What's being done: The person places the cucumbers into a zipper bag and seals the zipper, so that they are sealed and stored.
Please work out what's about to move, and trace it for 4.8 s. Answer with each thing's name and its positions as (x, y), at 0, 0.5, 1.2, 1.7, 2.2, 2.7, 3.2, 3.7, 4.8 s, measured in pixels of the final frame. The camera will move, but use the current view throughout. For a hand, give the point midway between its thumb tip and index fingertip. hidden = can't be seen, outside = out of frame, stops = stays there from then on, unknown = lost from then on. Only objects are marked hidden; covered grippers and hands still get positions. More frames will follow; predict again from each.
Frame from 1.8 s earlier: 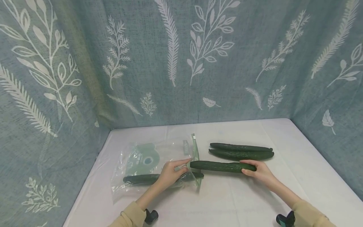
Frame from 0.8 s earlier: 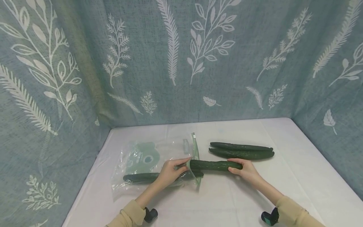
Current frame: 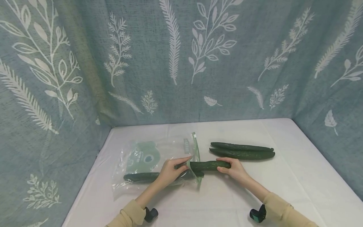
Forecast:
green cucumber: (198, 166) (189, 166) (179, 166) (171, 167) (165, 167) (161, 167) stops
right hand: (208, 161) (200, 161) (191, 161) (184, 162) (180, 161) (176, 160) (174, 160) (175, 162) (176, 163)

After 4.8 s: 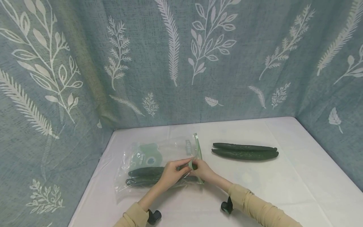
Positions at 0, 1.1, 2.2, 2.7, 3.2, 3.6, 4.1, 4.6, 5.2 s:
right hand: (178, 165) (190, 164) (211, 163) (226, 158) (239, 154) (247, 151) (250, 150) (248, 155) (249, 157)

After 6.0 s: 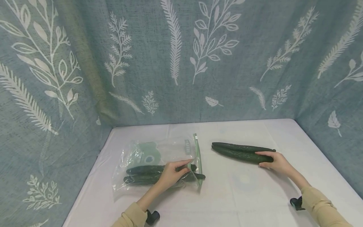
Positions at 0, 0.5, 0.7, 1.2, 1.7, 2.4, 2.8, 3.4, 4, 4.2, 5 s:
green cucumber: (242, 156) (242, 155) (242, 155) (242, 156) (241, 156) (239, 153) (238, 154) (234, 159) (228, 161) (226, 162) (213, 162)
right hand: (247, 157) (248, 157) (247, 157) (247, 157) (247, 157) (246, 155) (245, 156) (241, 159) (235, 160) (232, 160) (220, 161)

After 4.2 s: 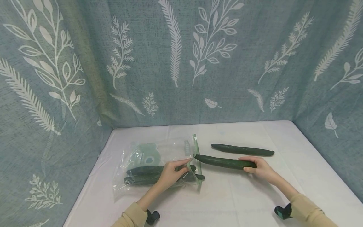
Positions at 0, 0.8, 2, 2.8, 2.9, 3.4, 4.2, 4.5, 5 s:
green cucumber: (225, 163) (213, 163) (196, 160) (189, 160) (189, 160) (188, 159) (181, 159) (178, 159) (172, 158)
right hand: (231, 161) (220, 161) (204, 158) (197, 158) (197, 158) (197, 157) (190, 156) (187, 157) (182, 158)

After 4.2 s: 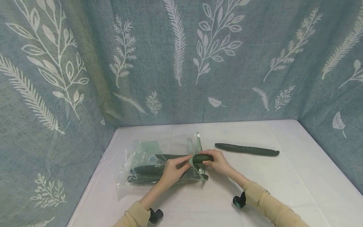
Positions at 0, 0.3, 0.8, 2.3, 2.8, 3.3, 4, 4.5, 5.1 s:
green cucumber: (185, 158) (182, 159) (176, 158) (167, 159) stops
right hand: (193, 156) (190, 156) (185, 157) (172, 156) (174, 156) (175, 156) (183, 157) (186, 158) (198, 156)

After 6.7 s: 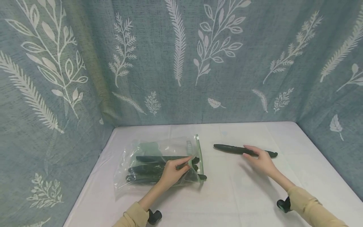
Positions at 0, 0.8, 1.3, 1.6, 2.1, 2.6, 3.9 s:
right hand: (235, 149) (251, 146) (249, 150) (248, 150) (248, 150) (248, 151) (247, 147)

